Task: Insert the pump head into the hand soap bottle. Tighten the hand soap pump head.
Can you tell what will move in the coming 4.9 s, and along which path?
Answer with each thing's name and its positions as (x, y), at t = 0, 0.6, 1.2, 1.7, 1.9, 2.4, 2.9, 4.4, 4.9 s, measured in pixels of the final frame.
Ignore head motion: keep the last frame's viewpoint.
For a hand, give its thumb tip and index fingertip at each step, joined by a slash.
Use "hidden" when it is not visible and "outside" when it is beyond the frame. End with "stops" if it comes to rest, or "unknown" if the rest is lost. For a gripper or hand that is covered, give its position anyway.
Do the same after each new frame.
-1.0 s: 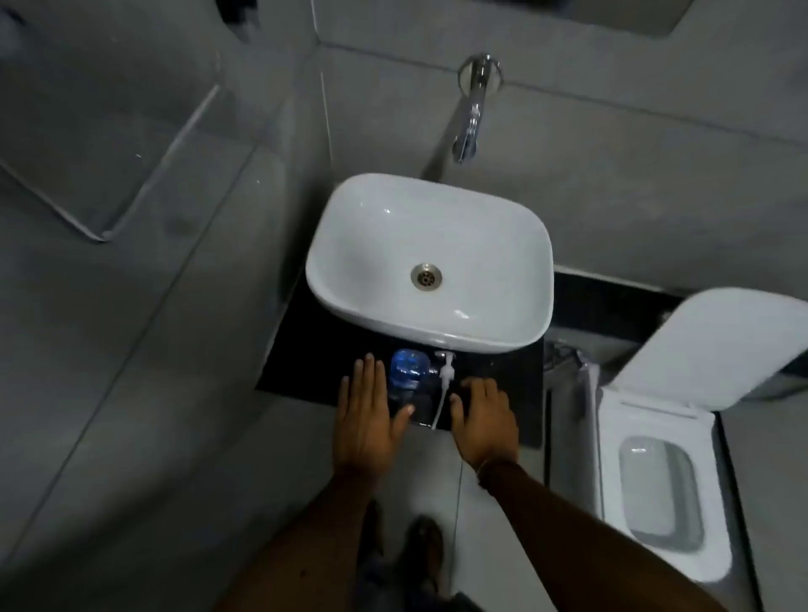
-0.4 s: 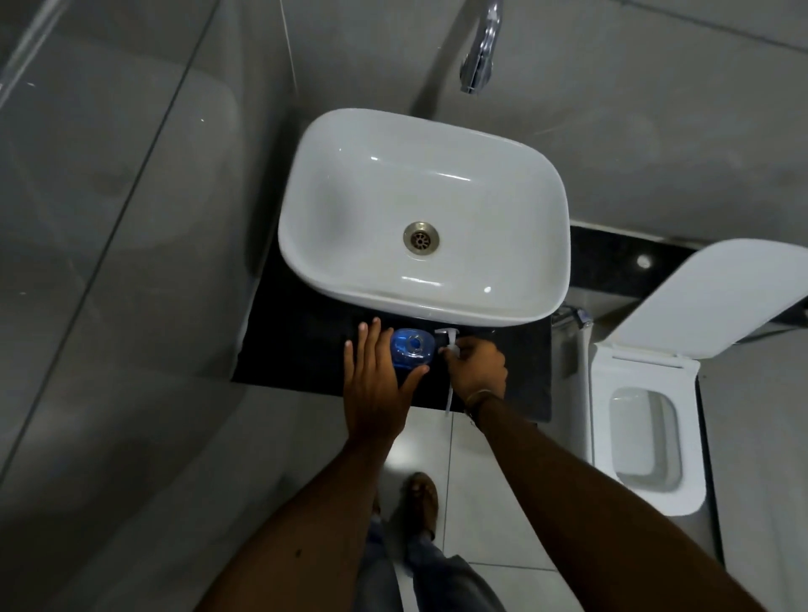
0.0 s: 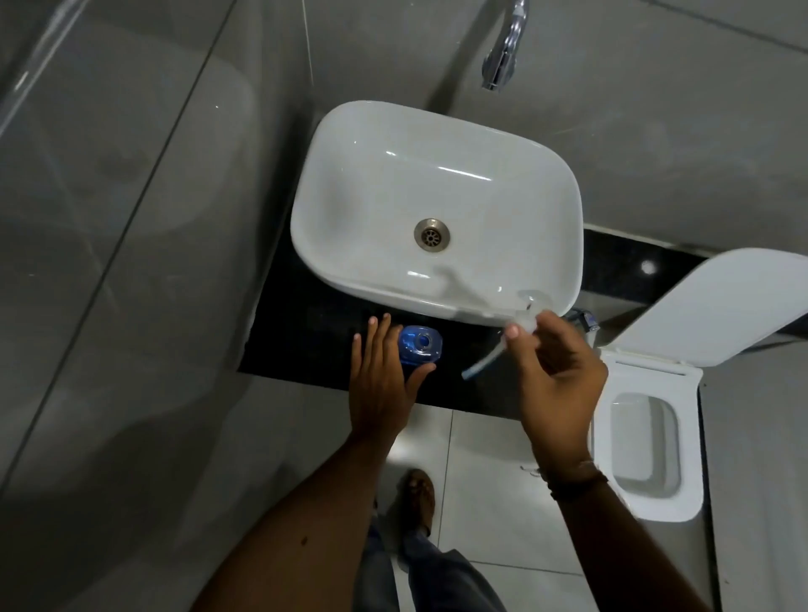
white soap pump head with tube: (520, 326) (453, 316) (427, 339) (427, 338) (427, 337) (432, 338) (428, 340) stops
left hand: (430, 360)/(394, 328) (429, 360)/(393, 327) (426, 360)/(394, 328) (424, 361)/(394, 329) (418, 355)/(392, 330) (424, 358)/(392, 328) (421, 357)/(392, 328) (423, 359)/(389, 328) (409, 354)/(391, 330)
right hand: (514, 334)/(528, 317) (445, 327)/(456, 300) (423, 349)/(424, 329) (417, 354)/(422, 326) (409, 363)/(425, 321) (419, 355)/(429, 328) (419, 369)/(431, 326) (415, 353)/(424, 331) (397, 353)/(435, 324)

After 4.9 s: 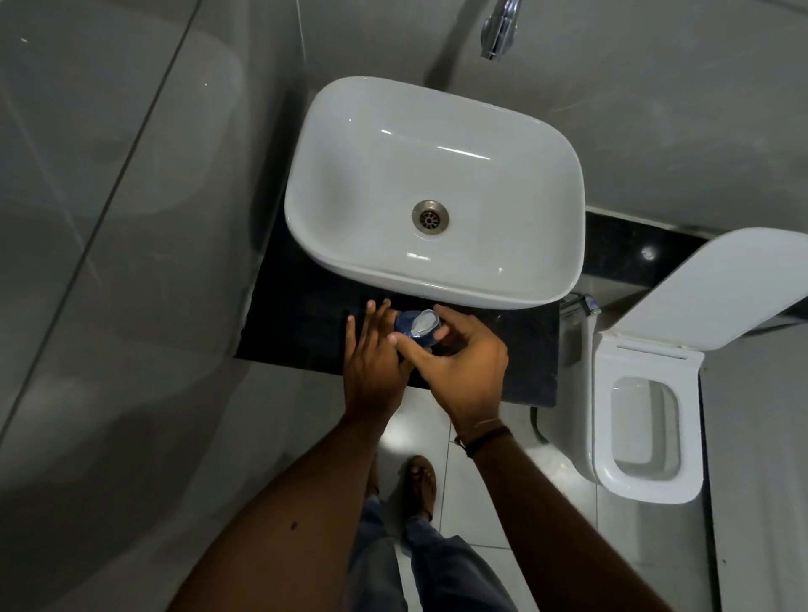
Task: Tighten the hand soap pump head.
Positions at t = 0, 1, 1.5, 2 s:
white soap pump head with tube: (424, 323) (425, 327) (416, 321) (299, 292)
blue hand soap bottle: (415, 331) (416, 333) (409, 330) (297, 301)
left hand: (408, 337)/(389, 314) (425, 345)/(393, 313) (404, 346)/(386, 309) (293, 324)/(275, 289)
right hand: (395, 334)/(434, 306) (448, 349)/(454, 313) (422, 351)/(430, 314) (317, 326)/(323, 283)

